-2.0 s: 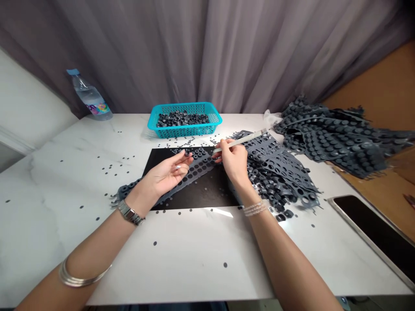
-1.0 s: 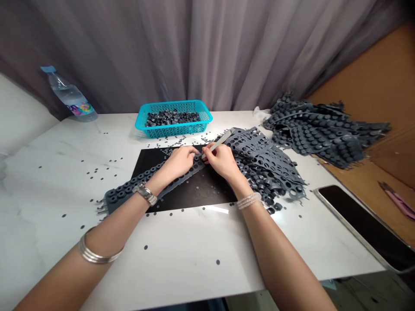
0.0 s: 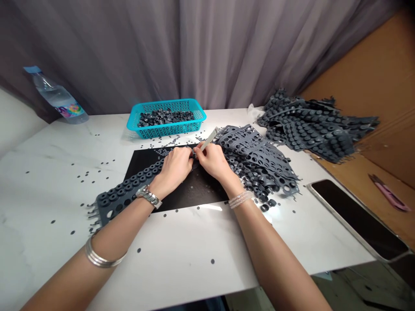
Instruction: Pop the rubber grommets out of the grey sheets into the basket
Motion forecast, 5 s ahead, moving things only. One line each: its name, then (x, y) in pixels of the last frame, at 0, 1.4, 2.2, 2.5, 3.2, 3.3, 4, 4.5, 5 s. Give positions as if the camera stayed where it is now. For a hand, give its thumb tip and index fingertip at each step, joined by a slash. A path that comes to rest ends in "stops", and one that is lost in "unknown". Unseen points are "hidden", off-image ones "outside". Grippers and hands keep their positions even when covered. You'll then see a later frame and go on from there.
white pen-shaped craft knife: (207, 143) (220, 143) (224, 142) (221, 142) (200, 146) (199, 147) (194, 147) (200, 145) (197, 147)
long grey perforated rubber sheet: (149, 181) (146, 183) (131, 190) (126, 192) (123, 196) (122, 197) (121, 194) (125, 194) (125, 194)
left hand: (191, 159)/(194, 158) (141, 75)/(146, 80) unknown
right hand: (196, 148)/(194, 154) (206, 137)/(205, 148) (209, 134)/(207, 139) (200, 138)/(200, 141) (183, 148)/(183, 154) (182, 149)/(183, 156) (180, 151)/(179, 160) (185, 145)/(183, 155) (178, 152)/(178, 159)

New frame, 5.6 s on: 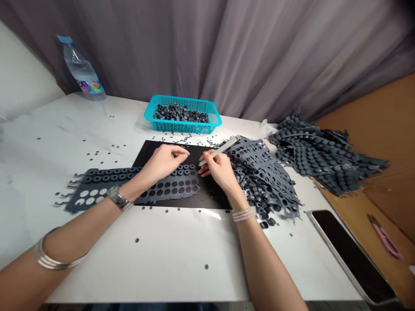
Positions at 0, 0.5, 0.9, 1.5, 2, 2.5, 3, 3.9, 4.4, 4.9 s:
white pen-shaped craft knife: (218, 151) (216, 151) (208, 150) (234, 149) (231, 149) (214, 151) (213, 153) (206, 151) (212, 151) (208, 150)
left hand: (185, 157)/(190, 153) (193, 166)/(194, 166) (191, 161)/(193, 164) (175, 147)/(177, 148) (177, 151)/(178, 146) (172, 145)/(173, 142) (188, 169)/(190, 168) (189, 170)/(189, 171) stops
right hand: (204, 151)/(202, 159) (201, 154)/(198, 162) (199, 155)/(196, 160) (218, 144)/(212, 151) (214, 146)/(209, 153) (198, 155)/(196, 163) stops

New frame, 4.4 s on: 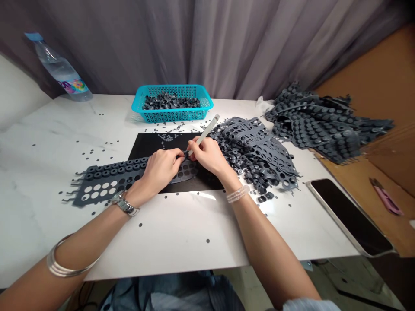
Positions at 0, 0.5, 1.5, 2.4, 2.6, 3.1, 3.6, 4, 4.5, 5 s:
white pen-shaped craft knife: (204, 135) (199, 134) (228, 128) (226, 127) (226, 124) (212, 124) (207, 127) (215, 126) (210, 135) (204, 133)
left hand: (182, 158)/(183, 157) (182, 158)/(183, 159) (166, 139)/(167, 138) unknown
right hand: (190, 141)/(189, 151) (188, 142)/(187, 151) (212, 126)/(207, 133) (207, 124)/(202, 133) (208, 121)/(203, 130) (199, 118)/(193, 133) (193, 122)/(190, 133) (189, 127)/(195, 135) (191, 139)/(196, 147) (187, 140)/(189, 149)

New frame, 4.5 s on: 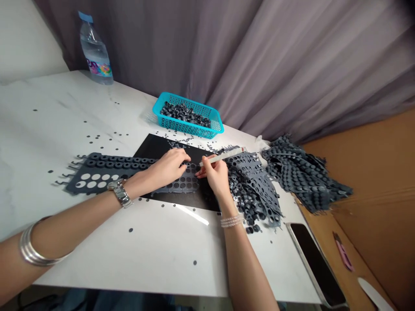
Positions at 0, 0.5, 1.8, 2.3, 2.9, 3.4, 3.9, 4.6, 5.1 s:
white pen-shaped craft knife: (220, 157) (214, 153) (229, 154) (230, 154) (223, 155) (212, 155) (210, 154) (223, 155) (226, 155)
long grey perforated rubber sheet: (136, 175) (131, 174) (145, 175) (145, 175) (145, 175) (145, 175) (138, 174) (146, 174) (146, 174)
small black rubber grommet: hidden hidden (180, 145) (182, 144) (166, 153) hidden hidden hidden hidden
left hand: (185, 163)/(191, 160) (189, 164)/(191, 168) (177, 146)/(179, 145) (177, 146)/(179, 143) (176, 147)/(180, 146) (185, 158)/(190, 156) (186, 168)/(187, 168) (172, 144)/(171, 145) (174, 142)/(176, 144)
right hand: (202, 156)/(203, 163) (197, 155)/(196, 164) (211, 149)/(208, 158) (210, 148)/(208, 159) (204, 151)/(203, 161) (194, 157)/(194, 166) (193, 159)/(193, 167) (205, 152)/(205, 160) (207, 151)/(208, 160)

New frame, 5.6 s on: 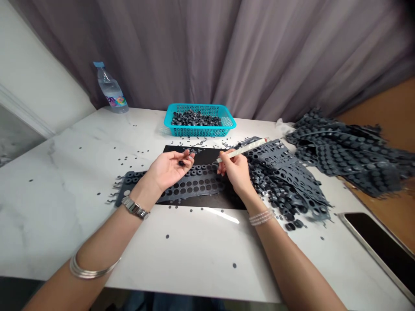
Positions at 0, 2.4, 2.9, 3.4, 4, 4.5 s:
white pen-shaped craft knife: (241, 150) (244, 158) (234, 155) (228, 155) (224, 156) (224, 150)
left hand: (184, 157)/(187, 149) (211, 154)/(211, 150) (205, 167)/(209, 164) (206, 166)/(209, 169) stops
right hand: (220, 151)/(222, 160) (229, 145)/(226, 147) (216, 156)/(215, 165) (213, 157)/(214, 167) (212, 157)/(212, 166) (211, 156)/(210, 164)

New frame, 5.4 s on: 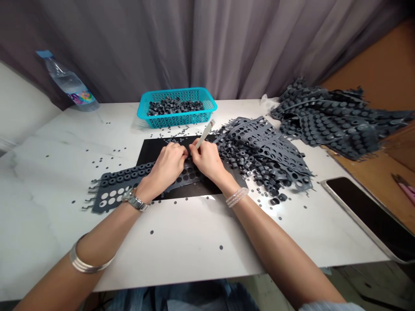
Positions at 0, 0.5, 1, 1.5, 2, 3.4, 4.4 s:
white pen-shaped craft knife: (203, 136) (216, 134) (232, 129) (229, 128) (204, 141) (251, 128) (203, 138)
left hand: (184, 154)/(187, 158) (169, 144)/(170, 143) (173, 145)/(175, 144) (191, 144)/(197, 141) (183, 163)/(186, 163) (159, 147)/(159, 144) (182, 156)/(186, 156)
right hand: (191, 144)/(190, 151) (197, 136)/(196, 146) (210, 126)/(208, 135) (210, 127)/(207, 138) (187, 148)/(188, 158) (232, 123)/(230, 131) (186, 144)/(188, 155)

